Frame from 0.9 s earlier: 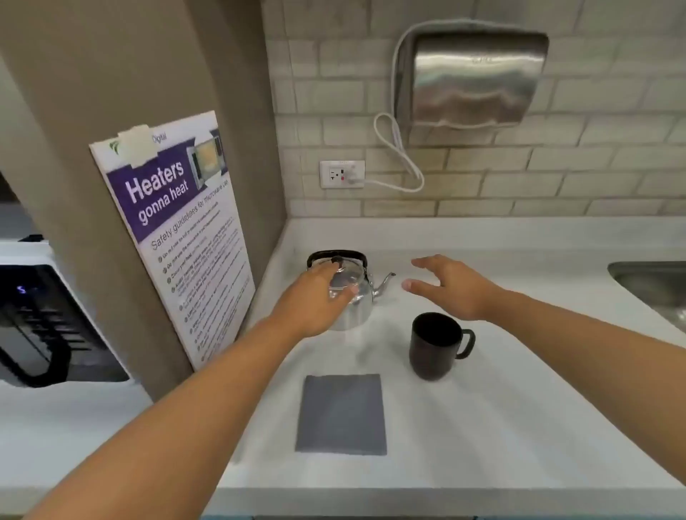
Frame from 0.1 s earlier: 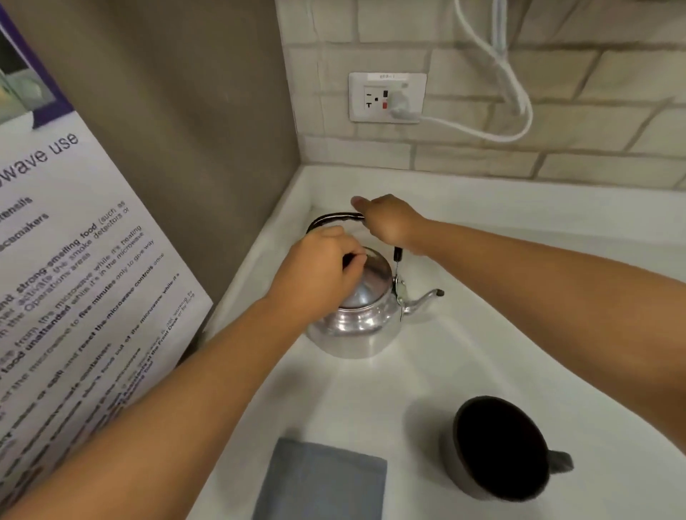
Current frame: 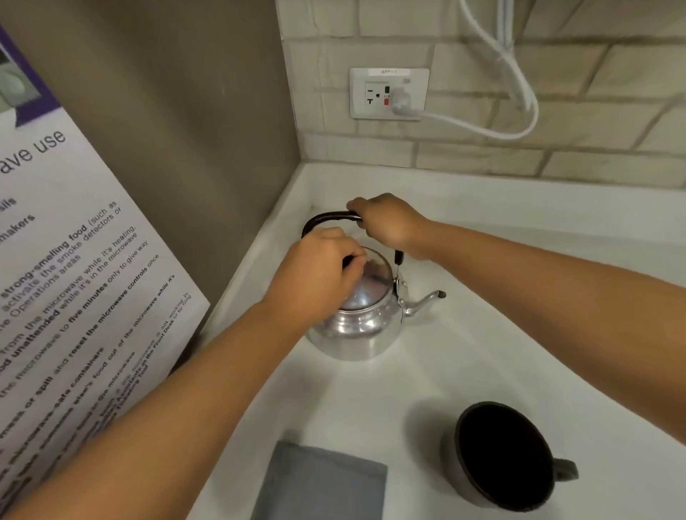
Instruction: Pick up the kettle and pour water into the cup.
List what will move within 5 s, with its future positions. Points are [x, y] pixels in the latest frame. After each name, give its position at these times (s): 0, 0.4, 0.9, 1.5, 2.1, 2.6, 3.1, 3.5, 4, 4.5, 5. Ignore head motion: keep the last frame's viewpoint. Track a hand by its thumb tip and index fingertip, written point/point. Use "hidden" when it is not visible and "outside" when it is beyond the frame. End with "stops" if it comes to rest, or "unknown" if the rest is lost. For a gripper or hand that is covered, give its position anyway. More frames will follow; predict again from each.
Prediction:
silver kettle with black handle: [358, 306] [357, 306] [305, 325] [308, 500] [337, 504] [375, 489] [380, 495] [378, 499] [375, 478] [387, 508] [372, 499]
left hand: [359, 255]/[362, 258] [345, 242]/[345, 249] [259, 133]/[250, 216] [269, 296]/[229, 373] [324, 313]/[286, 394] [418, 301]/[359, 355] [483, 284]/[401, 337] [522, 268]/[434, 331] [536, 253]/[446, 302] [497, 288]/[411, 339] [392, 291]/[339, 361]
right hand: [350, 204]/[364, 225] [347, 206]/[371, 234] [322, 136]/[349, 181] [604, 424]/[569, 442] [553, 431]/[574, 469] [554, 428]/[573, 465] [552, 428]/[581, 470] [554, 430]/[573, 466] [555, 430]/[575, 465] [556, 431]/[575, 464] [566, 433]/[556, 460]

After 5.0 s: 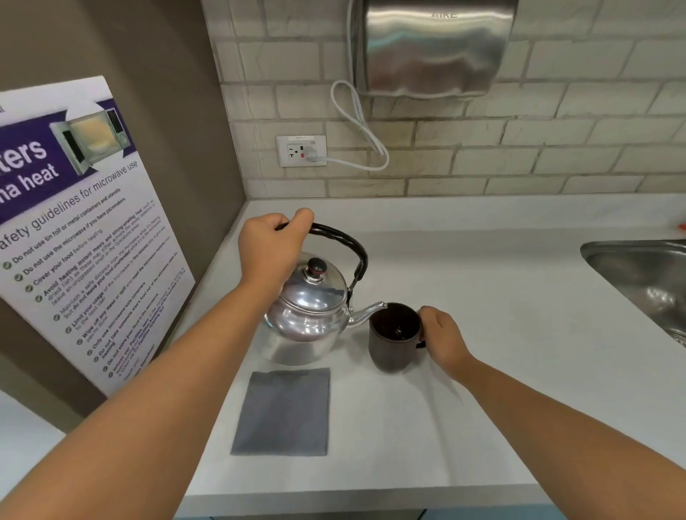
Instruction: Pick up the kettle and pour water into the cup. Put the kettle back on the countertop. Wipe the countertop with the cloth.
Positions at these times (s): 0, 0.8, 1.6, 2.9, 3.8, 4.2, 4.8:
silver kettle with black handle: [308, 309] [297, 277] [295, 273] [296, 282] stops
gray square cloth: [284, 412] [284, 412] [284, 412] [295, 405] [288, 343] [328, 417] [470, 430]
left hand: [305, 218]/[285, 246] [274, 216]/[262, 235] [273, 204]/[266, 239] [302, 385]/[296, 368] [311, 351]/[292, 327] [361, 429]/[340, 386] [345, 380]/[353, 367]
right hand: [424, 316]/[420, 329] [313, 205]/[324, 227] [301, 215]/[318, 229] [395, 320]/[399, 309] [419, 402]/[437, 362] [428, 396]/[439, 361] [471, 450]/[451, 402]

